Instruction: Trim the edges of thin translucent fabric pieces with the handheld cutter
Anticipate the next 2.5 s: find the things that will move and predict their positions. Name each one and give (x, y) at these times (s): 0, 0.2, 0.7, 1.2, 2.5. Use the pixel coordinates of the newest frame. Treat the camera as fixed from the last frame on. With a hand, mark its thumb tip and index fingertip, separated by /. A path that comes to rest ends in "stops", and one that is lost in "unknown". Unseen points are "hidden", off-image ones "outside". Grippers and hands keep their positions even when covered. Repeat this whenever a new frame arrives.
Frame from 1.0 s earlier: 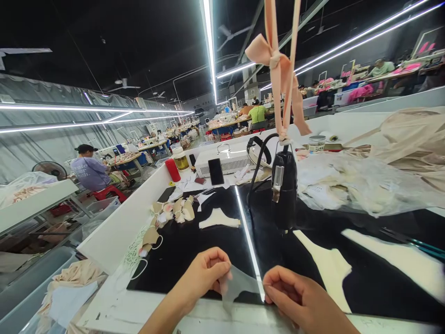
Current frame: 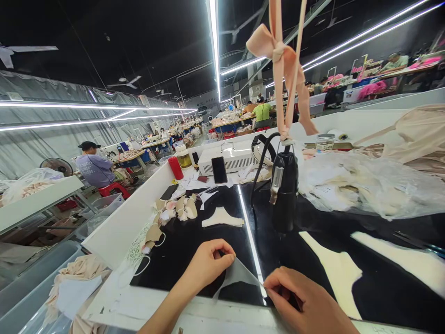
translucent fabric piece: (238, 275) (240, 268) (248, 265) (249, 260) (249, 260)
left hand: (233, 257)/(234, 261) (234, 253)/(237, 249) (239, 267)/(249, 263) (237, 263)/(243, 255) (234, 262)/(240, 255)
right hand: (272, 288)/(270, 299) (274, 280)/(272, 288) (274, 279)/(265, 280) (405, 260)/(394, 257) (381, 248)/(388, 256)

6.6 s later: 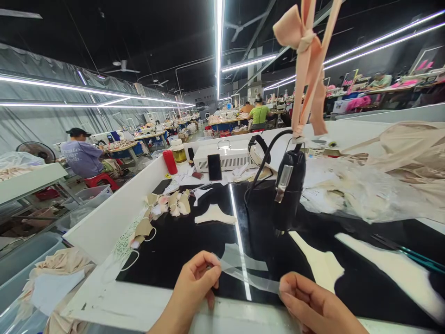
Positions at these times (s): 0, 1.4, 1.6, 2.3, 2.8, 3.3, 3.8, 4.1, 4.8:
translucent fabric piece: (248, 276) hidden (260, 288) (248, 288) (238, 259) (237, 262) (237, 261) (235, 260) (236, 252)
left hand: (228, 264)/(218, 271) (246, 296)/(246, 274) (259, 308)/(254, 287) (252, 280)/(246, 288) (231, 256)/(228, 252) (231, 258)/(230, 265) (230, 259)/(230, 264) (229, 259)/(230, 263) (237, 261)/(243, 261)

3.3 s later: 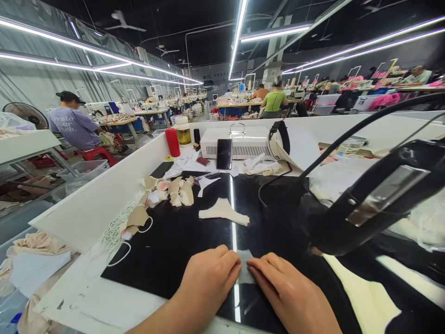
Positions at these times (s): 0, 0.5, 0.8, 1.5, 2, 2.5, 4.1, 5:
translucent fabric piece: (244, 266) (244, 266) (244, 267) (248, 261) (248, 261) (252, 268) (257, 276) (256, 273)
translucent fabric piece: (244, 268) (244, 268) (244, 268) (247, 261) (248, 261) (252, 268) (257, 276) (257, 274)
black handheld electric cutter: (379, 199) (379, 199) (379, 199) (379, 199) (379, 199) (379, 199) hidden (294, 202)
left hand: (238, 264)/(235, 270) (236, 263)/(235, 269) (234, 264)/(235, 268) (250, 274)/(255, 272) (252, 275)/(256, 273) (254, 277)/(256, 273) (266, 296)/(254, 277) (268, 295)/(253, 276)
right hand: (256, 270)/(250, 269) (259, 268)/(253, 270) (261, 266)/(255, 271) (259, 269)/(255, 274) (259, 272)/(254, 273) (273, 278)/(256, 268) unknown

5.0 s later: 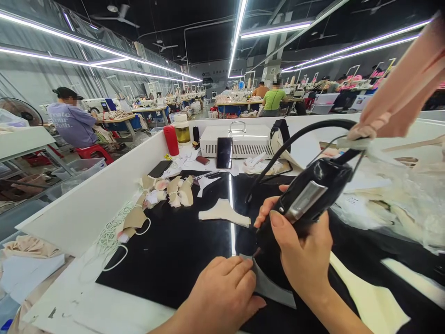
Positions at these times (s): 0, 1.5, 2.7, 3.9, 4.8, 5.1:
translucent fabric piece: (259, 278) (257, 278) (270, 288) (279, 292) (270, 290) (243, 275)
translucent fabric piece: (259, 278) (257, 278) (270, 288) (279, 292) (270, 290) (243, 275)
black handheld electric cutter: (302, 206) (279, 203) (371, 237) (349, 239) (372, 240) (317, 233)
left hand: (271, 301)/(255, 280) (268, 301)/(254, 284) (272, 299)/(271, 282) (283, 302)/(287, 296) (269, 304)/(274, 289) (213, 292)/(220, 273)
right hand: (265, 208)/(280, 201) (253, 205)/(266, 196) (331, 240)/(340, 225) (323, 244)/(340, 227) (336, 248)/(350, 226) (283, 251)/(296, 234)

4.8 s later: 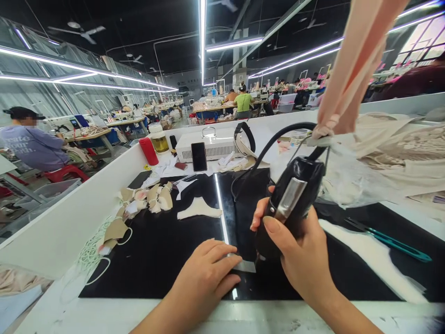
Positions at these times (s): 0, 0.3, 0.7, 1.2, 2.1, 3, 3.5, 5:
translucent fabric piece: (238, 264) (220, 260) (222, 264) (219, 264) (214, 266) (214, 267) (214, 267) (223, 266)
translucent fabric piece: (238, 264) (220, 260) (222, 264) (219, 264) (214, 266) (214, 267) (214, 267) (223, 266)
black handheld electric cutter: (289, 206) (251, 209) (224, 209) (217, 208) (216, 209) (213, 209) (216, 210) (232, 202)
left hand: (238, 276)/(242, 263) (196, 281)/(200, 262) (196, 273)/(198, 270) (195, 273)/(200, 264) (194, 281)/(201, 273) (196, 284)/(203, 275) (188, 275)/(196, 271) (213, 300)/(221, 256)
right hand: (259, 214)/(270, 198) (225, 224)/(235, 210) (200, 222)/(211, 208) (194, 222)/(204, 212) (192, 223)/(202, 212) (190, 220)/(199, 208) (193, 226)/(201, 213) (210, 213)/(218, 201)

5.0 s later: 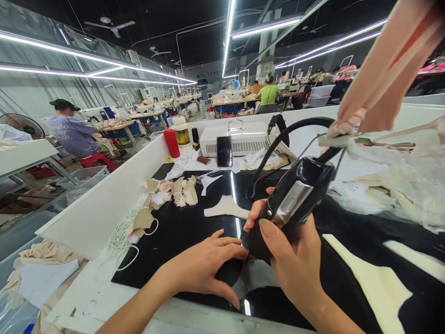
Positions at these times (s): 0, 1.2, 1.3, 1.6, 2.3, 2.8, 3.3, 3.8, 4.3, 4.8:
translucent fabric piece: (257, 276) (244, 287) (243, 288) (242, 290) (252, 260) (252, 255) (251, 266) (251, 273) (251, 278) (249, 284)
translucent fabric piece: (257, 276) (244, 287) (243, 288) (242, 290) (252, 260) (252, 255) (251, 266) (251, 273) (251, 278) (249, 284)
black handheld electric cutter: (291, 208) (293, 227) (290, 231) (288, 232) (331, 215) (336, 213) (328, 213) (327, 218) (323, 224) (328, 236)
left hand: (248, 313)/(254, 263) (243, 318)/(254, 272) (242, 316)/(251, 276) (242, 316)/(259, 267) (232, 284)/(231, 277) (230, 244)/(234, 245) (251, 283)/(257, 257) (265, 326)/(273, 266) (264, 327)/(276, 271) (262, 325)/(273, 278)
right hand: (258, 217)/(267, 203) (259, 244)/(262, 233) (256, 247)/(260, 234) (253, 248)/(256, 234) (289, 225)/(295, 201) (301, 222)/(302, 206) (286, 222)/(298, 211) (283, 224)/(296, 213) (282, 232)/(291, 211) (290, 247)/(292, 219)

